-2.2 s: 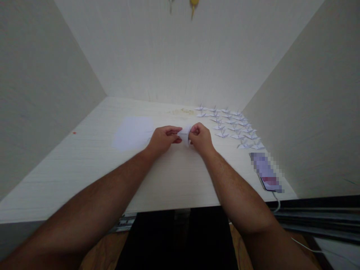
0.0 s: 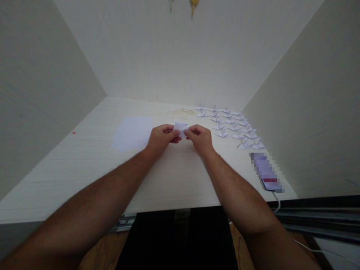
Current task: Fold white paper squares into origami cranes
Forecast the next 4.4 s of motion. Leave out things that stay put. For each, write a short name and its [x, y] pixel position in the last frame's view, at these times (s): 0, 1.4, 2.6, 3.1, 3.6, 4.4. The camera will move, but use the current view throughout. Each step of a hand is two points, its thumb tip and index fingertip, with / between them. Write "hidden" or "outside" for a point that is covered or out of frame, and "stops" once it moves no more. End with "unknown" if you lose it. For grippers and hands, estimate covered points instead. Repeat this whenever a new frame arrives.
folded white paper square: [181, 130] [180, 132] [180, 134] [182, 135] [179, 139] [180, 134]
left hand: [181, 131]/[178, 131] [182, 132]/[177, 135] [181, 136]/[177, 139] [181, 134]/[178, 136] stops
right hand: [184, 130]/[187, 132] [185, 130]/[186, 128] [183, 135]/[185, 138] [184, 135]/[186, 138] [181, 139]/[184, 142] [183, 136]/[185, 139]

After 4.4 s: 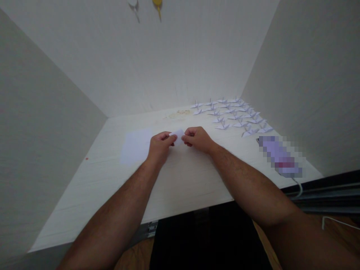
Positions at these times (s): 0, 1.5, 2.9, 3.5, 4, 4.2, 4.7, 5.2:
left hand: [177, 137]/[175, 139] [180, 138]/[177, 142] [177, 139]/[176, 133] [168, 141]/[165, 122] [171, 133]/[165, 122] [171, 134]/[164, 121] [178, 136]/[176, 137] [180, 137]/[174, 140]
right hand: [182, 138]/[185, 141] [183, 137]/[190, 139] [183, 137]/[188, 139] [185, 132]/[191, 135] [185, 133]/[191, 136] [184, 133]/[191, 136] [182, 137]/[186, 138] [183, 136]/[186, 137]

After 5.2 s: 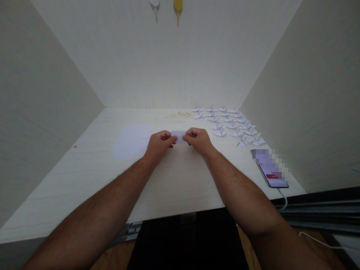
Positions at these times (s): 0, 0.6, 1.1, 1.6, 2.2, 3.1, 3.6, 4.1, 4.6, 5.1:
left hand: [179, 138]/[173, 140] [177, 139]/[172, 131] [176, 135]/[174, 137] [177, 137]/[173, 140] [179, 138]/[175, 142] [178, 137]/[174, 139] [174, 136]/[171, 143] [177, 136]/[174, 137] [176, 136]/[174, 139] [175, 136]/[173, 140]
right hand: [182, 137]/[185, 138] [182, 136]/[185, 135] [182, 136]/[184, 136] [181, 135]/[183, 135] [180, 136]/[183, 136] [180, 138]/[177, 135] [181, 137]/[176, 134] [181, 134]/[183, 133] [179, 136]/[177, 134] [179, 137]/[176, 134]

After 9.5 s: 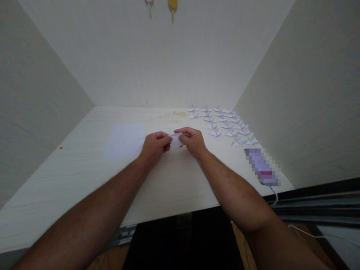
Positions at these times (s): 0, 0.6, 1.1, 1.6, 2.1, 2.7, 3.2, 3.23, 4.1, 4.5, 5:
right hand: [178, 137]/[174, 133] [177, 137]/[177, 137] [175, 136]/[178, 138] [174, 138]/[177, 137] [175, 137]/[178, 130] [172, 138]/[178, 141] [173, 139]/[178, 144] [173, 139]/[178, 144] [172, 141]/[175, 145] stops

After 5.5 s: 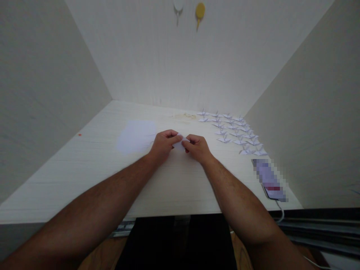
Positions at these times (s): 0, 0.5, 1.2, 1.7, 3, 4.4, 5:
left hand: [183, 137]/[179, 138] [178, 131]/[176, 135] [183, 140]/[179, 142] stops
right hand: [182, 142]/[185, 147] [182, 146]/[186, 150] [182, 142]/[186, 149] [180, 143]/[185, 149] [185, 139]/[188, 142] [187, 140]/[184, 135] [184, 142]/[185, 136]

